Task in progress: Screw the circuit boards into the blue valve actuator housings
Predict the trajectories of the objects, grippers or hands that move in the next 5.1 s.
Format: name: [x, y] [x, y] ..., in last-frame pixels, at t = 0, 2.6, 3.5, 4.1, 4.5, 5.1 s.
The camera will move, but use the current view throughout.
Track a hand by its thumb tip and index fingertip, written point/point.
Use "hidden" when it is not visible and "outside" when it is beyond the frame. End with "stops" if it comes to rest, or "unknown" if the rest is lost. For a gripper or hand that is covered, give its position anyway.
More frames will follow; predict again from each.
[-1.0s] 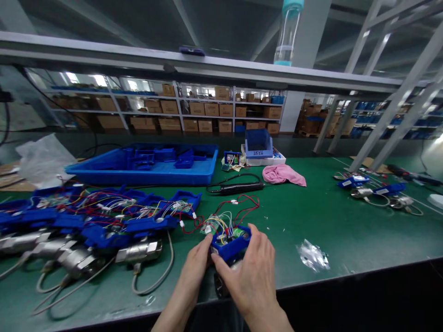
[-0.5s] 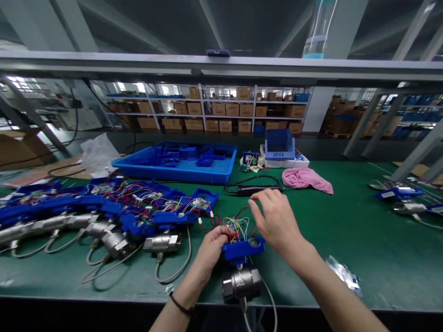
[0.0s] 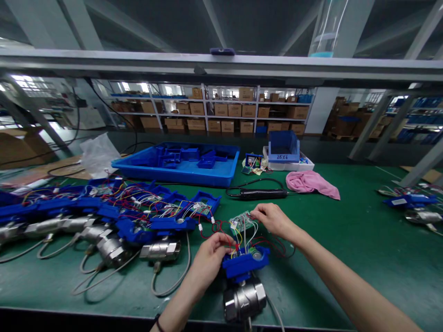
green circuit board with LCD: [242, 222] [243, 212] [246, 216] stops
left hand: [229, 249]/[232, 245] [238, 212]/[240, 212] [243, 216]/[241, 208] [244, 217]/[243, 210] [245, 222]/[244, 211] [245, 224]/[244, 211]
right hand: [250, 213]/[254, 222] [289, 154]/[289, 156] [293, 218]/[293, 222] [276, 182]/[279, 183] [266, 182]/[270, 180] [283, 189]/[281, 190]

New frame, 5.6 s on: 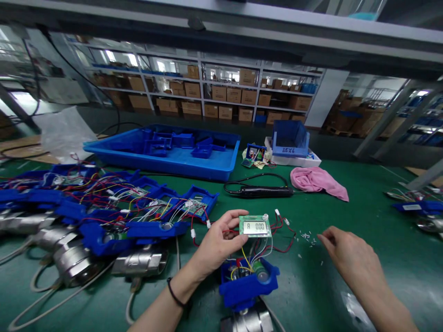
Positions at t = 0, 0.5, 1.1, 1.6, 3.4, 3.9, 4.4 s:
left hand: [253, 236]/[249, 215] [243, 218]/[247, 227] [236, 217]/[244, 231] [240, 219]/[246, 240] unknown
right hand: [319, 235]/[322, 240] [269, 234]/[260, 218] [272, 240]/[258, 219] [262, 239]/[256, 221] unknown

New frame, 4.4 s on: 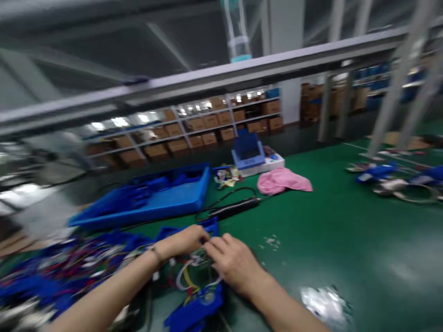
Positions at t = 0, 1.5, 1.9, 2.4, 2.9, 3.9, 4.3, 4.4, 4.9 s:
blue housing cover with window: [208, 228] [185, 218] [198, 219] [203, 234] [181, 215] [187, 232] [187, 235] [188, 235] [197, 234]
left hand: [215, 250]/[213, 248] [174, 227]/[166, 216] [185, 230]/[191, 227] [184, 233]/[188, 230] [185, 228]/[187, 230] [188, 242]/[188, 238] [192, 253]/[187, 243] [192, 254]/[188, 243] [186, 248]/[190, 243]
right hand: [209, 264]/[203, 251] [216, 264]/[205, 250] [217, 262]/[206, 248] [218, 261]/[207, 248] [219, 261]/[207, 248] [219, 261]/[208, 247] [217, 264]/[207, 249] stops

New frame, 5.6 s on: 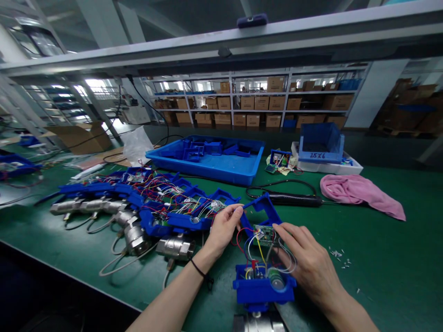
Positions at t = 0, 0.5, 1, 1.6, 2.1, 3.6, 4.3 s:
blue housing cover with window: [260, 216] [260, 234] [265, 235] [268, 231] stops
left hand: [245, 207]/[246, 208] [252, 221]/[251, 215] [253, 220]/[253, 213] [262, 245]/[257, 228] [262, 237]/[260, 229] [268, 235]/[262, 229] [273, 240]/[261, 236]

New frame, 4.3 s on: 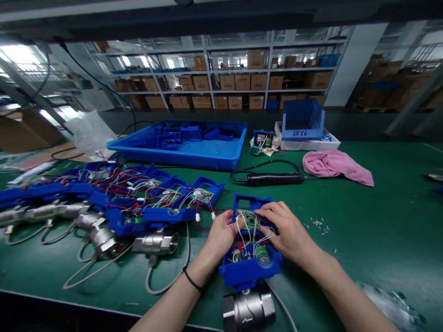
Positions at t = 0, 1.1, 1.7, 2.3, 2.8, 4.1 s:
black electric screwdriver: [274, 179] [274, 179] [271, 179] [307, 144] [415, 179] hidden
left hand: [258, 221]/[246, 219] [249, 215]/[244, 218] [247, 214]/[243, 215] [246, 214]/[244, 214] [253, 214]/[245, 211] [248, 216]/[247, 217]
right hand: [262, 227]/[254, 213] [250, 235]/[248, 248] [279, 181]/[270, 172] [302, 165]/[311, 134] [393, 167]/[391, 156] unknown

